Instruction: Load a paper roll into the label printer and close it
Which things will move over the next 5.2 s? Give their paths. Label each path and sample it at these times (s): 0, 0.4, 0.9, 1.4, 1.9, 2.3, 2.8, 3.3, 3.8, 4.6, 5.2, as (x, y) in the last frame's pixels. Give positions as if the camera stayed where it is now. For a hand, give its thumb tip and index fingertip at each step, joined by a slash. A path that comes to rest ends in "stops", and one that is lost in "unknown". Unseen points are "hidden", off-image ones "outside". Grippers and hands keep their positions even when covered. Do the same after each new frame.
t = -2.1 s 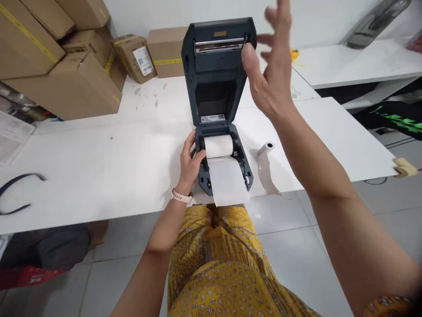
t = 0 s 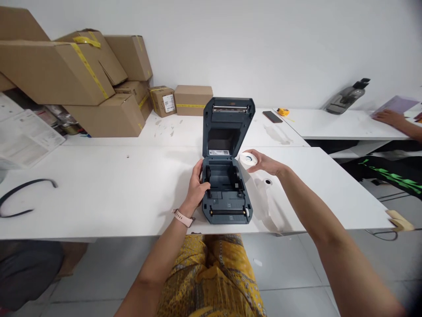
dark gray label printer: (223, 163) (224, 163) (223, 163) (224, 162) (224, 162) (224, 161) (224, 160) (224, 162) (225, 168) (227, 189) (228, 187)
small white paper roll: (267, 184) (267, 184) (265, 185) (265, 186) (235, 180) (224, 185) (222, 186) (222, 186) (221, 191) hidden hidden
left hand: (209, 186)/(203, 160) (209, 186)/(204, 160) (209, 186)/(204, 160) (209, 186)/(204, 160) (211, 185)/(205, 160) (211, 186)/(206, 161) (214, 183)/(207, 161) (213, 184)/(209, 163) (215, 197)/(218, 180) (233, 237)/(236, 239) (221, 226)/(221, 211)
right hand: (246, 171)/(242, 156) (271, 168)/(262, 159) (262, 193)/(251, 177) (259, 193)/(253, 185) (238, 183)/(227, 176) (220, 191)/(219, 186) (216, 189)/(217, 187) (223, 149)/(219, 151) (263, 112)/(245, 105) (250, 224)/(244, 205) (254, 232)/(239, 207)

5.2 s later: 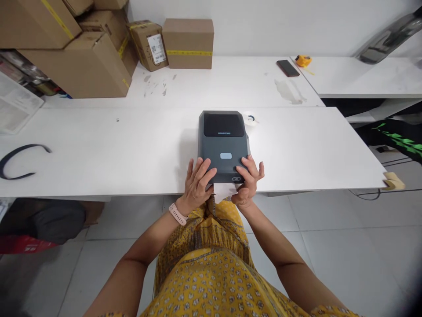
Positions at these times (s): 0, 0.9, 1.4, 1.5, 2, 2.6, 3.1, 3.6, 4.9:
dark gray label printer: (224, 148) (223, 150) (224, 149) (224, 148) (222, 147) (225, 138) (222, 122) (222, 119) hidden
small white paper roll: hidden hidden hidden hidden hidden hidden (219, 148) (219, 148) (214, 138)
left hand: (216, 185)/(215, 171) (229, 190)/(222, 200) (209, 191)/(211, 207) (190, 187)/(199, 197) (199, 174)/(195, 154) (193, 165)/(189, 141) (202, 141)/(201, 129) (205, 146)/(198, 129) unknown
right hand: (246, 189)/(234, 167) (247, 195)/(237, 170) (249, 191)/(251, 168) (250, 189)/(251, 166) (233, 164)/(223, 158) (254, 174)/(267, 144) (262, 82)/(281, 30) (244, 77)/(279, 22) (231, 124)/(223, 128)

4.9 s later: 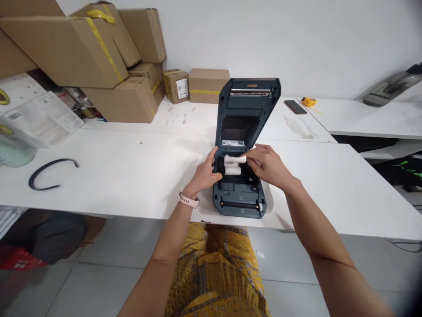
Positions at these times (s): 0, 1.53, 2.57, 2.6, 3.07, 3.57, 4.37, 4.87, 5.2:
dark gray label printer: hidden (241, 152) (241, 153) (241, 153) (240, 153) (240, 152) (239, 152) (239, 155) (243, 174)
large white paper roll: (266, 154) (266, 154) (266, 154) (266, 154) (265, 154) (264, 157) (236, 170) (236, 170) hidden
small white paper roll: (233, 168) (289, 193) (271, 172) stops
right hand: (250, 157)/(241, 160) (293, 200)/(286, 191) (274, 175)/(276, 160) (277, 173)/(279, 159) (260, 163)/(260, 148) (254, 160)/(253, 147) (239, 140)/(237, 139) (291, 91)/(271, 93) (276, 201)/(264, 178)

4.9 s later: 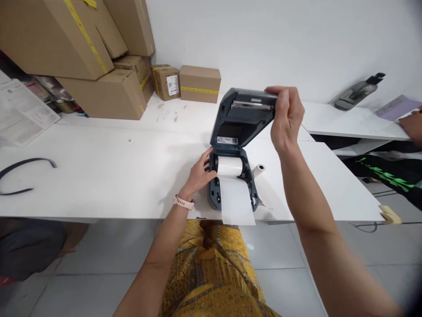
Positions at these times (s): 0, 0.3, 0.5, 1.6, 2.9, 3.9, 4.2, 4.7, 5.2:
dark gray label printer: (233, 151) (239, 170) (239, 174) (241, 173) (236, 181) (241, 181) (239, 178) stops
left hand: (216, 173)/(214, 148) (204, 164)/(202, 147) (217, 178)/(215, 158) (232, 194)/(214, 168) (232, 191)/(212, 166) unknown
right hand: (283, 91)/(264, 93) (269, 193)/(259, 172) (264, 211)/(251, 186) (267, 213)/(252, 194) (232, 161)/(223, 151) (262, 160)/(243, 159) (257, 191)/(241, 184) (245, 198)/(236, 184) (269, 205)/(265, 179)

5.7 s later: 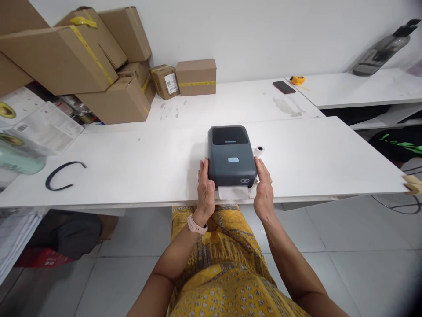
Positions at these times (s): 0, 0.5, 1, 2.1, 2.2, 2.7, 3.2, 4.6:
dark gray label printer: (231, 157) (229, 139) (227, 135) stops
large white paper roll: hidden (227, 152) (227, 152) (224, 151) (225, 151) (276, 111) (262, 125) (252, 131)
left hand: (209, 182)/(206, 160) (208, 145)/(201, 133) (216, 161)/(209, 142) (213, 158)/(208, 144) stops
right hand: (260, 183)/(257, 157) (259, 90)/(258, 65) (244, 83)/(256, 47) (225, 161)/(217, 147) (226, 161)/(216, 148) (292, 112)/(264, 91) (262, 120)/(264, 114) (254, 156)/(253, 149)

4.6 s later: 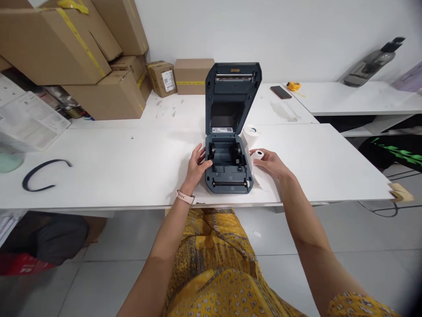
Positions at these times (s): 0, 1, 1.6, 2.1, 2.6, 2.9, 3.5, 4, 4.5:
dark gray label printer: (227, 136) (227, 136) (227, 135) (227, 136) (227, 136) (227, 136) (226, 135) (229, 152) (229, 160)
small white paper roll: (258, 156) (223, 162) (222, 163) (220, 162) (226, 163) (226, 162) (226, 162) (227, 162) hidden
left hand: (213, 161)/(202, 144) (213, 162)/(211, 136) (217, 160)/(206, 140) (227, 186)/(231, 182) (220, 196)/(232, 195) (223, 201)/(231, 198) (224, 201)/(229, 198) (229, 196)/(236, 195) (228, 205)/(234, 204)
right hand: (252, 160)/(251, 153) (218, 163)/(219, 163) (219, 163)/(219, 160) (226, 163)/(220, 164) (238, 204)/(230, 188) (231, 203)/(230, 191) (250, 49)/(236, 62) (247, 157)/(239, 144) (243, 202)/(233, 183)

